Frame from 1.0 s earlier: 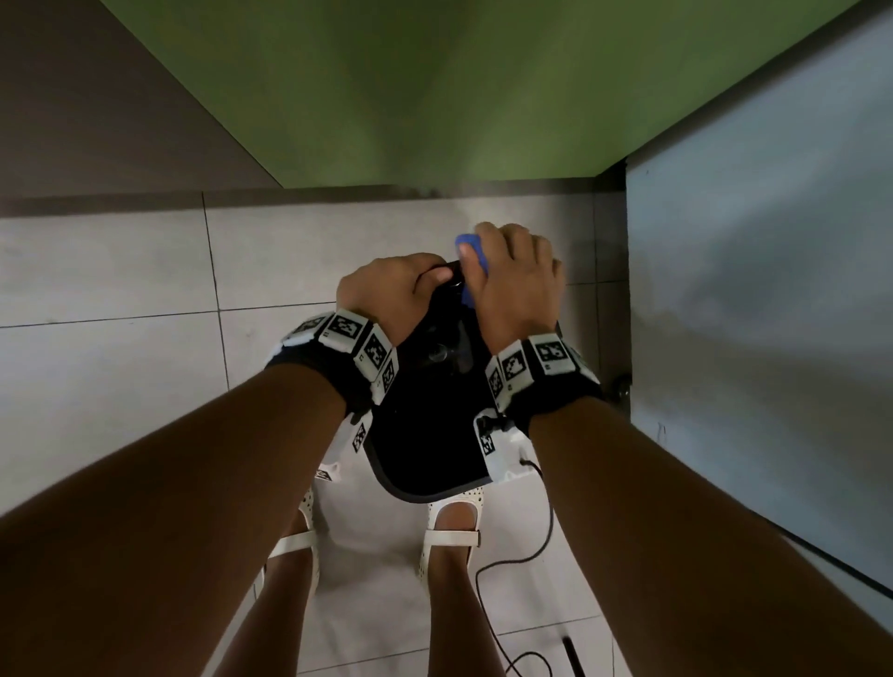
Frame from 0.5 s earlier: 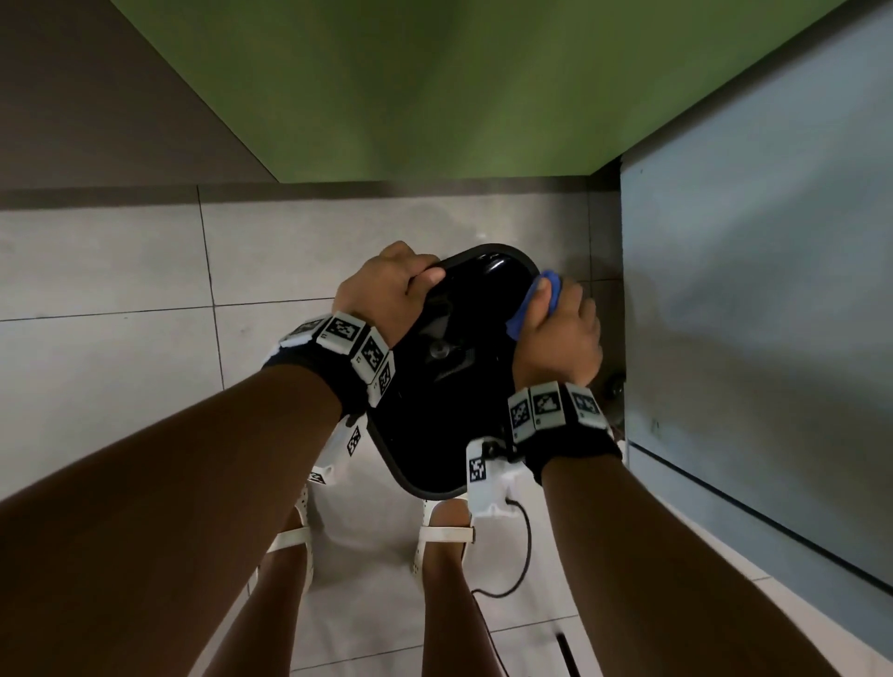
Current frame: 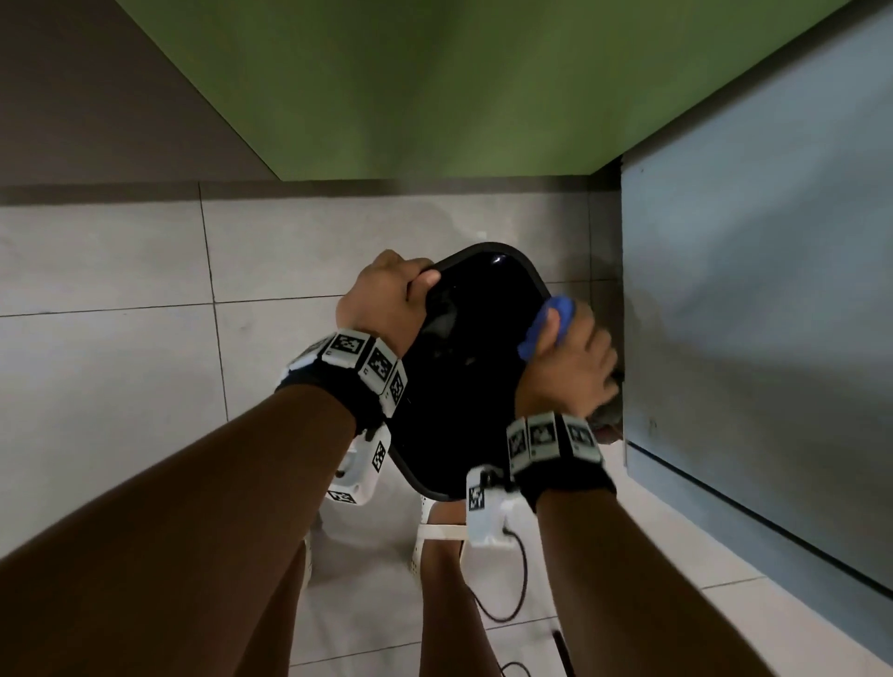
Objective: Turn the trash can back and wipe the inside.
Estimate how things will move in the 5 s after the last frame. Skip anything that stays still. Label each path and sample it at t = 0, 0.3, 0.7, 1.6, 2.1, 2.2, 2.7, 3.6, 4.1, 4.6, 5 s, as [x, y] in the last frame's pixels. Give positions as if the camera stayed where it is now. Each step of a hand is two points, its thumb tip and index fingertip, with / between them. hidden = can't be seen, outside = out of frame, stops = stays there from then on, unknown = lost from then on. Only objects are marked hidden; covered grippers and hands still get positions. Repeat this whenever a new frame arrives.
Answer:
black trash can: [469, 370] [455, 355] [426, 359] [447, 364] [459, 366] [466, 367] [442, 343] [463, 357] [473, 366] [446, 355] [444, 354]
blue cloth: [548, 322] [553, 299] [451, 237] [507, 270] [539, 317] [560, 355] [489, 251] [522, 256] [538, 290] [465, 253] [408, 247]
left hand: [429, 265]/[433, 267] [381, 278]/[382, 274] [426, 229]/[427, 233] [429, 252]/[435, 261] [427, 255]/[425, 256] [426, 258]/[426, 262] [419, 234]/[418, 202] [429, 253]/[430, 257] [424, 268]/[421, 274] [389, 240]/[390, 229] [373, 248]/[384, 254]
right hand: [549, 314]/[577, 309] [572, 283]/[585, 287] [448, 222]/[460, 216] [510, 255]/[535, 240] [536, 306]/[568, 302] [558, 342]/[591, 342] [492, 239]/[494, 215] [524, 248]/[551, 234] [543, 283]/[570, 272] [456, 245]/[464, 224] [398, 250]/[404, 228]

